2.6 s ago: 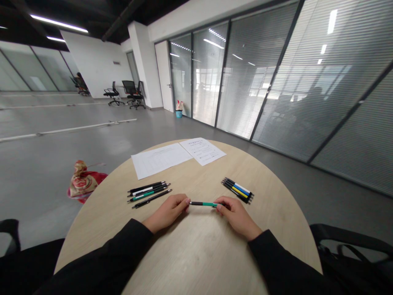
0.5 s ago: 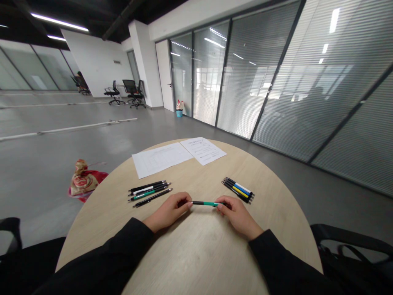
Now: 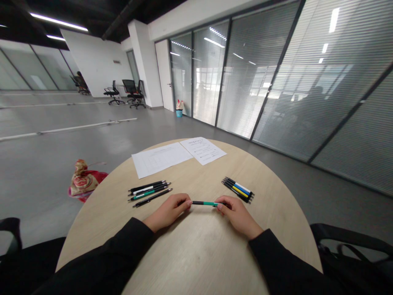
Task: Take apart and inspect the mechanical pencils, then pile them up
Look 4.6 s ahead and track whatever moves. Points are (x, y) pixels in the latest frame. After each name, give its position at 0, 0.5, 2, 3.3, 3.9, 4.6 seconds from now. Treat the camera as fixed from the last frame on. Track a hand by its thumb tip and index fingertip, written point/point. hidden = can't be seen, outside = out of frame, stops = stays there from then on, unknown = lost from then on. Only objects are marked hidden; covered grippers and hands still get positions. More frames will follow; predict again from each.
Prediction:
green mechanical pencil with black grip: (206, 203) (204, 202) (194, 213) (194, 211) (194, 209) (202, 201)
left hand: (194, 201)/(187, 212) (192, 197)/(188, 207) (198, 202)/(194, 210) (199, 204)/(194, 213) (197, 201)/(193, 209) (192, 195)/(189, 197)
right hand: (217, 206)/(214, 208) (216, 209)/(211, 206) (196, 242)/(192, 238) (197, 235)/(190, 227) (198, 238)/(190, 229) (217, 209)/(216, 209)

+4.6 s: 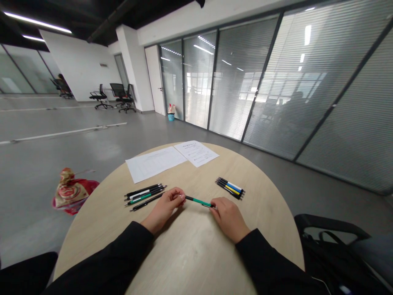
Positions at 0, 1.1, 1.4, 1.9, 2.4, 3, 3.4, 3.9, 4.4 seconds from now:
green mechanical pencil with black grip: (198, 201) (223, 194) (226, 192) stops
left hand: (189, 195)/(185, 198) (190, 197)/(187, 196) (190, 197)/(187, 196) (189, 196)/(186, 197) (190, 198)/(187, 199) (190, 198)/(187, 201) (190, 202)/(188, 207) (172, 194)/(172, 195) (168, 195)/(170, 196)
right hand: (212, 208)/(211, 208) (236, 202)/(234, 203) (239, 201)/(239, 202) (240, 201)/(240, 204) (240, 201)/(242, 204) (240, 201)/(242, 205) (240, 201)/(242, 200) (215, 207)/(211, 206) (209, 206)/(205, 208)

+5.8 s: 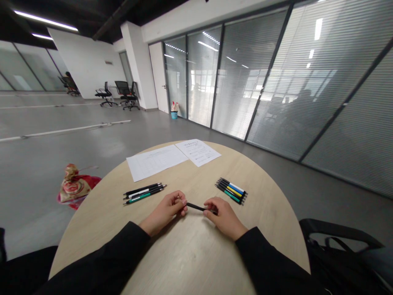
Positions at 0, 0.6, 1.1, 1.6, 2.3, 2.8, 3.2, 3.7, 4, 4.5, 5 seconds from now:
black mechanical pencil: (200, 208) (200, 203) (199, 206) (201, 201) (201, 197) stops
left hand: (191, 200)/(184, 204) (190, 201)/(184, 204) (190, 210)/(190, 210) (188, 204)/(188, 205) (184, 199)/(184, 200) stops
right hand: (206, 212)/(204, 207) (210, 206)/(207, 205) (209, 208)/(206, 207) (215, 201)/(212, 198) (220, 196)/(217, 195) (220, 196)/(218, 195) (219, 195)/(217, 195) (219, 195)/(217, 196) (219, 194)/(217, 195) (220, 194)/(218, 197) (219, 194)/(218, 199)

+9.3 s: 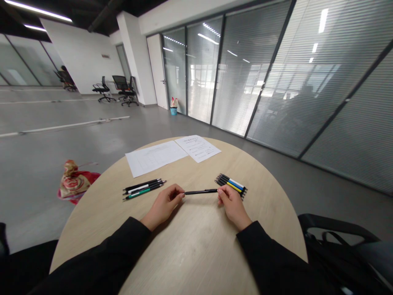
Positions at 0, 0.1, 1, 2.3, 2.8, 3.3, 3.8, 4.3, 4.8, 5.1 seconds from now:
left hand: (185, 194)/(183, 198) (185, 194)/(183, 197) (185, 195)/(183, 198) (187, 196)/(185, 197) (187, 197)/(185, 200) (187, 197)/(184, 203) (186, 192)/(179, 207) (187, 195)/(183, 203) (187, 196)/(187, 192) (187, 195)/(185, 200)
right hand: (218, 189)/(218, 196) (218, 189)/(218, 196) (218, 190)/(219, 197) (215, 196)/(211, 197) (215, 195)/(212, 197) (215, 196)/(212, 197) (214, 200)/(209, 199) stops

